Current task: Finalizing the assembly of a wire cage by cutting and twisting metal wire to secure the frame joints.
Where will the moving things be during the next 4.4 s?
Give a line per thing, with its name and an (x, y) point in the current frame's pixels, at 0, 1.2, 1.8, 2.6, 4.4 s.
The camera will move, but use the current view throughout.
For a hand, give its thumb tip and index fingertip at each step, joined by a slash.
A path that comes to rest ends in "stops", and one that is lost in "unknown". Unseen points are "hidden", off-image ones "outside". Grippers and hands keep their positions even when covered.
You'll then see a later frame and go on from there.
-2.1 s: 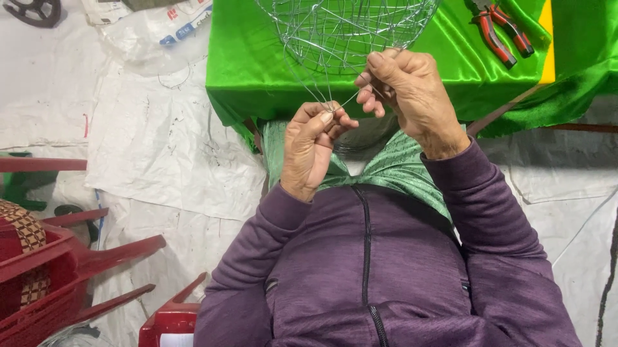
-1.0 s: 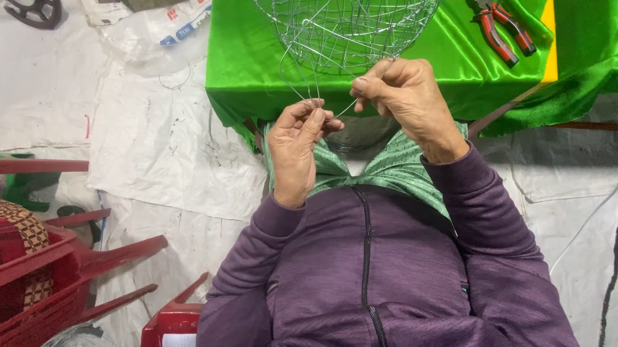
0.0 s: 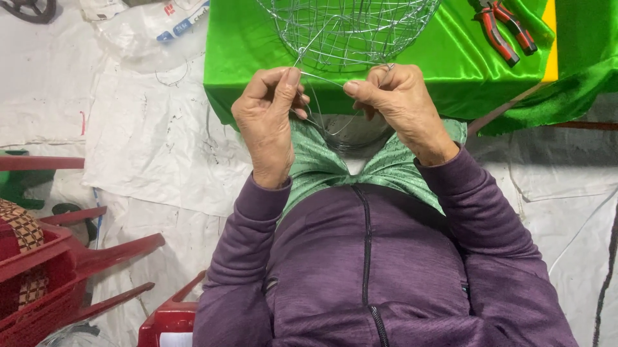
small bent wire frame: (331, 82) (362, 59) (388, 55) (386, 59) (366, 54)
left hand: (294, 75)/(296, 74) (325, 82)/(328, 70) (365, 119)/(369, 114) (363, 120)/(363, 115) (346, 110)/(346, 96)
right hand: (345, 84)/(367, 107) (393, 29)/outside (352, 41)/(357, 30) (353, 28)/(363, 29) (410, 12)/outside

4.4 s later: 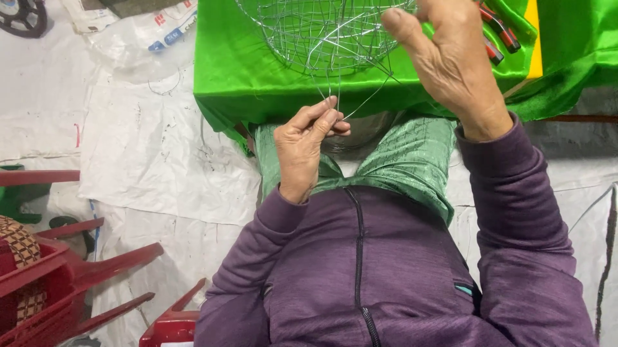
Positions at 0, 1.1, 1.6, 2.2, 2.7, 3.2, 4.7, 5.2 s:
small bent wire frame: (350, 60) (342, 71) (344, 74) (324, 85) (322, 90) (326, 90) (361, 71) (359, 73)
left hand: (334, 115)/(333, 100) (325, 123)/(326, 108) (327, 124)/(334, 112) (290, 82)/(306, 65) (290, 80)/(300, 66) (280, 71)/(296, 57) (329, 115)/(338, 113) (332, 121)/(340, 118)
right hand: (388, 18)/outside (388, 58)/(372, 53) (389, 59)/(372, 53) (365, 87)/(377, 47) (362, 100)/(328, 95) (365, 111)/(353, 93) (397, 93)/(410, 77) (404, 87)/(409, 83)

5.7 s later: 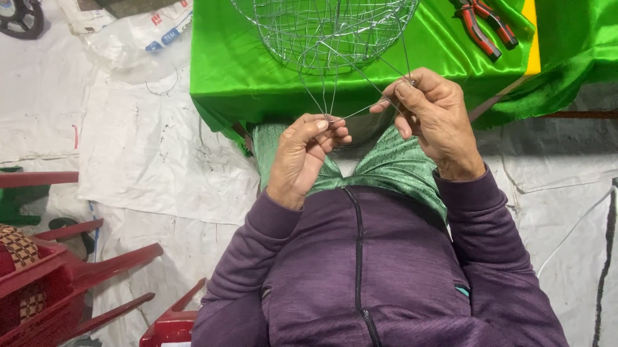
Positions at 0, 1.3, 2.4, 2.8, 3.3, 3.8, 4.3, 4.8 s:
small bent wire frame: (351, 73) (354, 62) (340, 87) (344, 88) (342, 90) (349, 90) (341, 88) (341, 95)
left hand: (326, 123)/(331, 118) (331, 119)/(328, 106) (321, 74)/(325, 57) (331, 83)/(319, 49) (329, 83)/(324, 57) (338, 99)/(324, 58) (341, 88)/(341, 67) (309, 81)/(302, 71)
right hand: (398, 82)/(388, 89) (397, 82)/(387, 86) (359, 107)/(363, 107) (364, 105)/(370, 105) (360, 104)/(367, 106) (370, 104)/(375, 107) (367, 103)/(366, 96) (364, 108)/(362, 100)

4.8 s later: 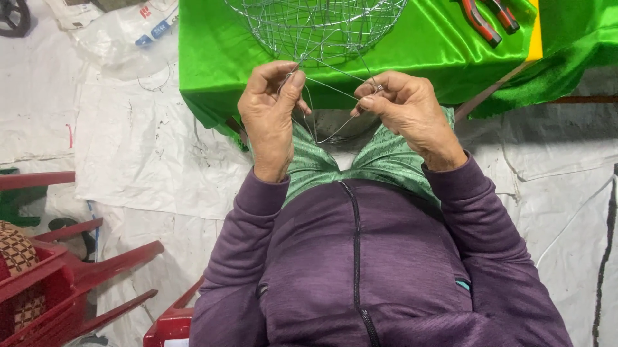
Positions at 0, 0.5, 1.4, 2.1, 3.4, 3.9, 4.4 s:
small bent wire frame: (334, 89) (340, 85) (341, 80) (340, 80) (337, 64) (330, 69) (323, 65)
left hand: (300, 76)/(292, 64) (301, 82)/(289, 54) (296, 71)/(299, 67) (331, 76)/(335, 70) (365, 93)/(364, 83) (364, 92)/(366, 84) (353, 87)/(353, 79)
right hand: (359, 102)/(357, 93) (365, 96)/(364, 94) (370, 94)/(368, 80) (369, 93)/(367, 78) (373, 87)/(376, 68) (368, 90)/(370, 72) (366, 93)/(367, 71)

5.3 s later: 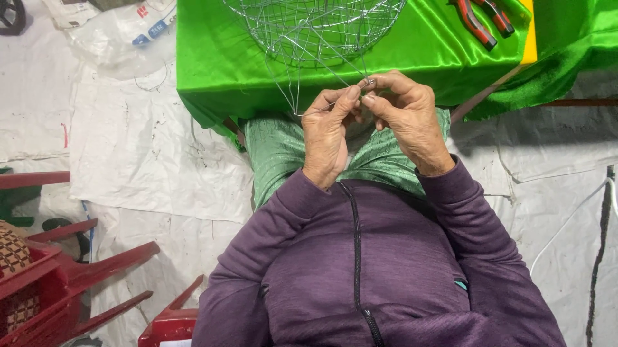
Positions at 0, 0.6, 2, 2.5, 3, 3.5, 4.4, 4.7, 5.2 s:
small bent wire frame: (317, 69) (315, 70) (315, 75) (314, 71) (342, 75) (366, 107) (352, 108) (349, 111) (342, 104)
left hand: (356, 88)/(354, 90) (352, 89)/(352, 95) (352, 94)/(351, 104) (341, 90)/(348, 104) (348, 107)/(343, 123) (363, 148)/(349, 161) (350, 145)/(345, 155) (348, 146)/(345, 155) (347, 143)/(344, 149)
right hand: (361, 95)/(362, 82) (360, 97)/(362, 83) (361, 105)/(362, 92) (358, 108)/(360, 93) (363, 120)/(366, 124) (380, 139)/(388, 135) (422, 88)/(425, 85) (406, 119)/(421, 97) (394, 97)/(413, 89)

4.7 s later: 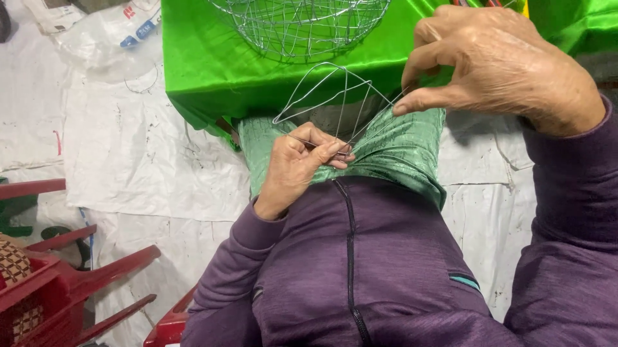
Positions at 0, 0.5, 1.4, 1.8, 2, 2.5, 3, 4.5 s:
small bent wire frame: (340, 108) (333, 102) (332, 102) (329, 99) (325, 97) (321, 90) (333, 95) (347, 89)
left hand: (340, 145)/(338, 153) (339, 141)/(337, 148) (342, 147)/(345, 133) (338, 140)/(341, 127) (336, 138)/(337, 125) (330, 121)/(328, 106) (329, 104)/(331, 93) (326, 88)/(326, 77)
right hand: (398, 114)/(413, 90) (385, 91)/(404, 83) (380, 85)/(396, 76) (374, 75)/(392, 70) (370, 73)/(387, 67) (356, 47)/(385, 56) (347, 29)/(356, 46) (392, 40)/(388, 37)

